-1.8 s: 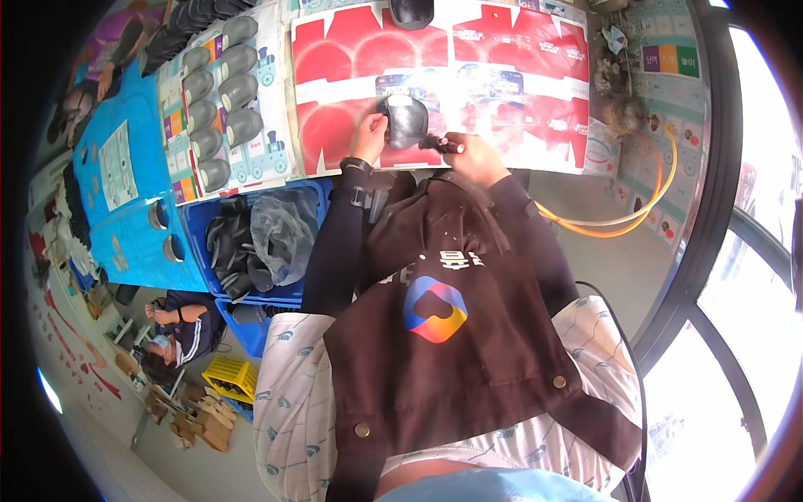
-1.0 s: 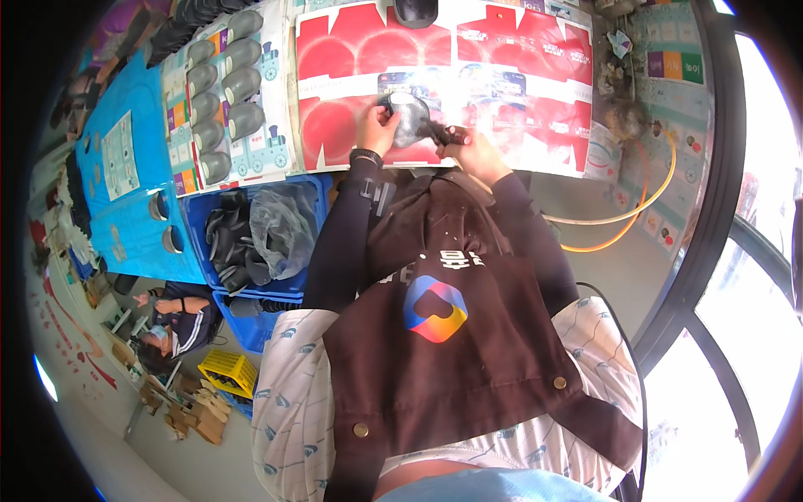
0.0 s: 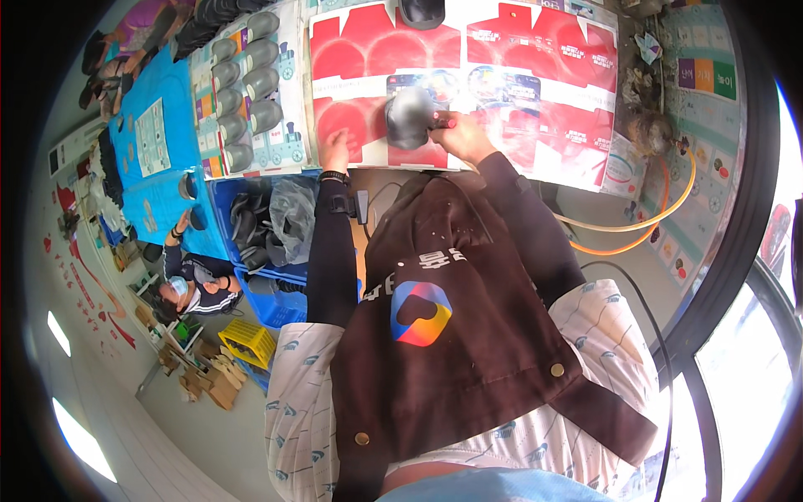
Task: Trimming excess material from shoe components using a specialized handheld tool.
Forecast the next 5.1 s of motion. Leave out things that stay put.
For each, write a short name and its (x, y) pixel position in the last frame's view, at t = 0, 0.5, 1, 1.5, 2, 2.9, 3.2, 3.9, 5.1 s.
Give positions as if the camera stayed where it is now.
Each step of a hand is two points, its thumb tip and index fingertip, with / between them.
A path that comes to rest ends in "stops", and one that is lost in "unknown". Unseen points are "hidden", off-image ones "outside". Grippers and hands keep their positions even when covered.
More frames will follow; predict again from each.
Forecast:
black shoe toe cap: (409, 118) (409, 118) (416, 111) (275, 154) (288, 136) (288, 136) (288, 136) (291, 151) (181, 120)
spray gun with orange hoses: (439, 122) (432, 119) (500, 113) (597, 131) (582, 144) stops
printed sheet carrying rows of toe caps: (253, 95) (253, 95) (253, 95) (253, 95) (253, 95) (253, 95) (255, 103) (241, 131) (173, 142)
left hand: (344, 129)/(346, 128) (364, 120)/(366, 121) (405, 117)/(401, 116) (277, 169)/(273, 171) (279, 170)/(278, 166) (234, 166)/(237, 165) (233, 155)/(239, 152) (261, 195)/(262, 187) (197, 164)/(204, 160)
right hand: (435, 131)/(433, 127) (433, 126)/(431, 124) (501, 125)/(505, 108) (590, 142)/(600, 127) (385, 103)/(379, 87) (332, 117)/(337, 113) (329, 123)/(336, 113) (315, 122)/(314, 109) (230, 75)/(234, 69)

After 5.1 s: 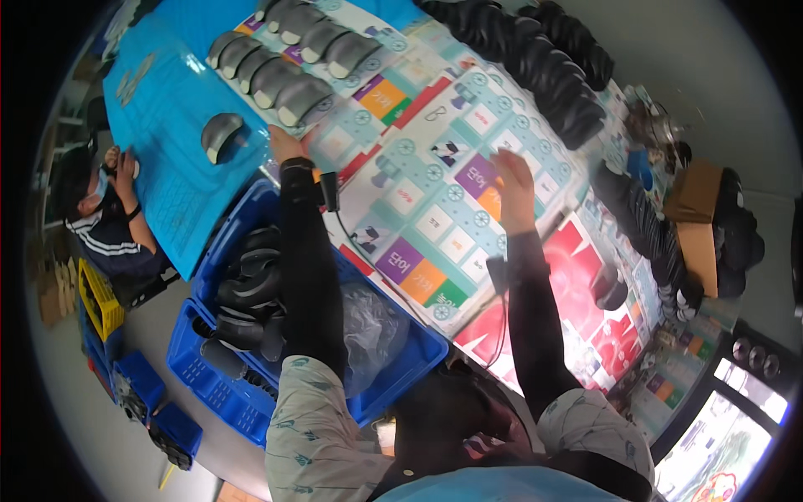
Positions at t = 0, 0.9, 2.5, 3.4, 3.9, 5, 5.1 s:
black shoe toe cap: (351, 54) (370, 61) hidden hidden hidden hidden hidden
black shoe toe cap: (610, 287) (610, 287) (608, 300) (609, 413) (601, 396) (550, 376) (508, 356)
printed sheet carrying rows of toe caps: (301, 56) (320, 54) stops
pale teal picture-card sheet: (464, 176) (478, 198) (597, 327) stops
left hand: (284, 121)/(290, 122) (411, 268)/(416, 267) (611, 295)/(608, 282) (623, 405)/(618, 405) (600, 398)/(600, 388) (548, 383)/(547, 371) (510, 364)/(509, 350)
right hand: (513, 159)/(510, 150) (505, 308)/(505, 291) (585, 437)/(588, 430) (605, 415)/(609, 407) (603, 403)/(606, 398) (573, 430)/(580, 416) (572, 426)/(579, 417)

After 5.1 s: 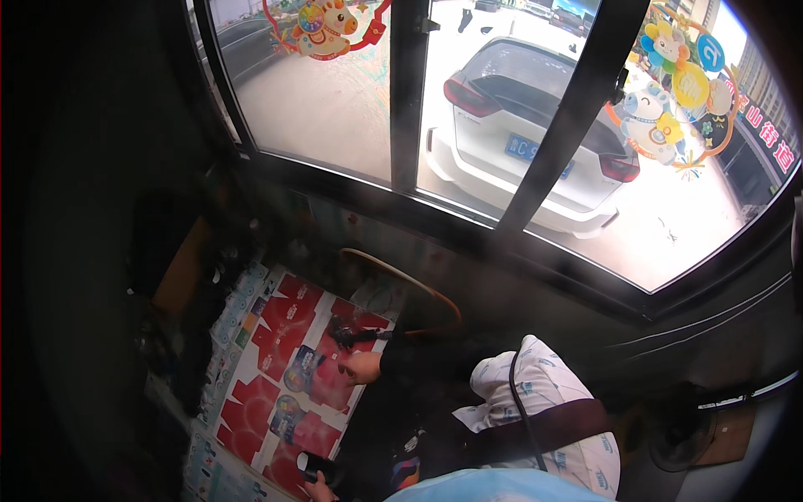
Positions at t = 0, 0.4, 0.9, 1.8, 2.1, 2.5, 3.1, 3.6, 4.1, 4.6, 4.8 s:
black shoe toe cap: (317, 468) outside (300, 478) (259, 430) (234, 454) (232, 464) (229, 467) (223, 465) (222, 464) (219, 460) (218, 458)
spray gun with orange hoses: (350, 334) (347, 334) (347, 334) (314, 357) (294, 386) (278, 409) (255, 439) (247, 432) (257, 433) stops
left hand: (321, 466)/(315, 466) (333, 467)/(328, 465) (305, 419)/(301, 416) (306, 438)/(301, 442) (284, 454)/(282, 459) (275, 452)/(273, 456) stops
right hand: (349, 386)/(343, 372) (376, 344)/(365, 334) (359, 339)/(350, 330) (331, 359)/(323, 361) (310, 386)/(302, 389) (292, 409)/(287, 412) (260, 438)/(260, 433) (252, 431)/(255, 429) (257, 429)/(261, 427) stops

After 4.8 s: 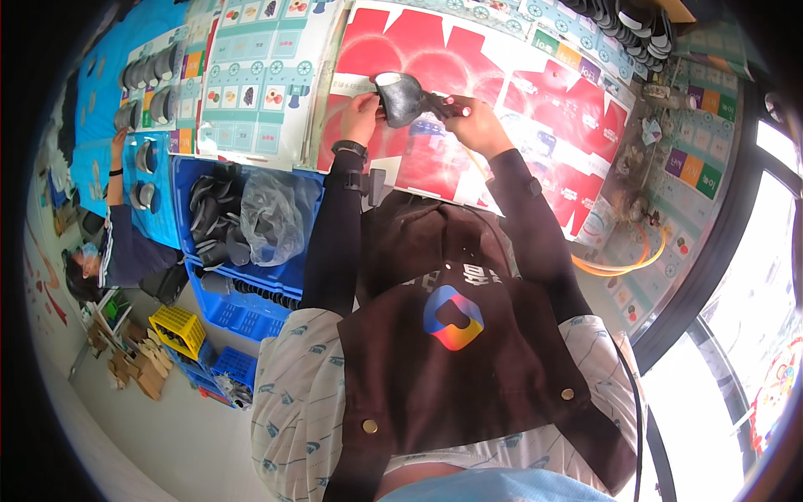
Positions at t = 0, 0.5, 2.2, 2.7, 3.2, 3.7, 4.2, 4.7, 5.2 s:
black shoe toe cap: (400, 98) (400, 97) (490, 95) (490, 95) (484, 153) (601, 225) (356, 371) (213, 299) (200, 121)
spray gun with orange hoses: (443, 105) (448, 96) (458, 100) (475, 107) (594, 209) (585, 220) stops
left hand: (376, 97)/(376, 95) (385, 95)/(382, 93) (329, 108)/(329, 107) (344, 97)/(343, 97) (407, 83)/(410, 83) (428, 135)/(431, 119) (328, 230)/(325, 217) (259, 230)/(273, 220) (225, 120)/(228, 115)
right hand: (443, 111)/(441, 104) (459, 103)/(453, 100) (443, 115)/(432, 107) (437, 112)/(428, 102) (562, 194)/(581, 192) (605, 189)/(555, 243) (310, 375)/(280, 345) (177, 285)/(258, 323) (175, 126)/(182, 75)

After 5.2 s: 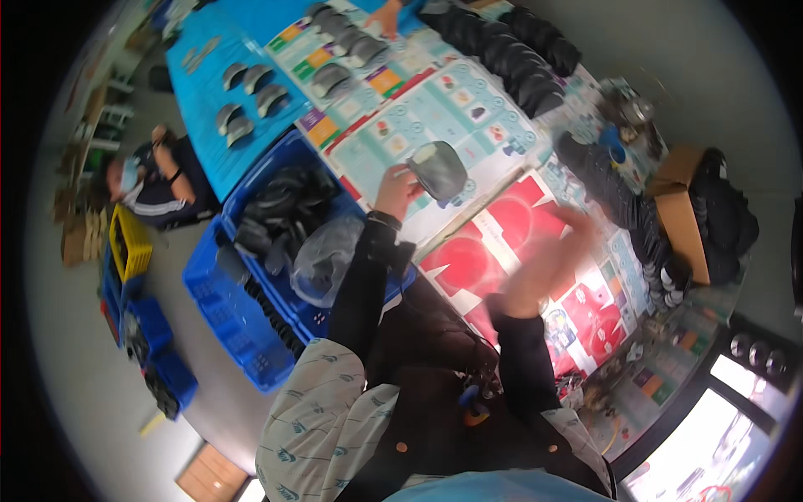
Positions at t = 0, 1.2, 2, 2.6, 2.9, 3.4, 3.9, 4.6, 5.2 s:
black shoe toe cap: (438, 171) (474, 81) stops
left hand: (414, 170)/(412, 165) (445, 172)/(454, 158) (420, 379)/(419, 358) (484, 295)/(493, 283) (494, 386)/(518, 332) outside/(404, 441) (379, 431)/(381, 403) (387, 393)/(391, 373) (431, 409)/(434, 381)
right hand: (538, 229)/(564, 207) (569, 271)/(582, 242) outside/(527, 471) outside outside outside/(546, 494) outside outside outside

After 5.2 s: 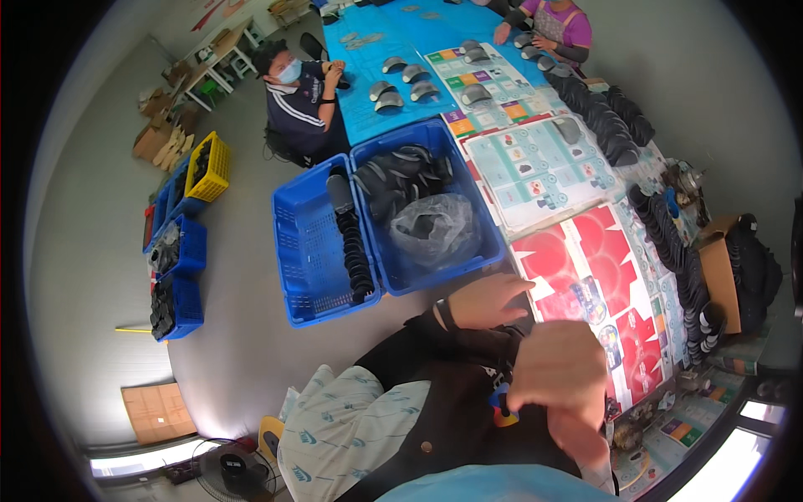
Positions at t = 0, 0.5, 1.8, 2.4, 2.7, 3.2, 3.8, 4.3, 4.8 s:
left hand: (523, 315)/(534, 283) (465, 232)/(502, 275) (600, 345)/(602, 338) (517, 273)/(527, 286) (438, 264)/(445, 267) (426, 274)/(428, 277) (491, 270)/(493, 274) (538, 297)/(531, 310) (551, 276)/(531, 281)
right hand: (594, 473)/(523, 398) (638, 258)/(577, 329) (664, 391)/(662, 348) (553, 375)/(541, 355) (563, 357)/(553, 347) (601, 366)/(601, 355) (682, 397)/(679, 392) (633, 374)/(620, 378) (724, 250)/(691, 227)

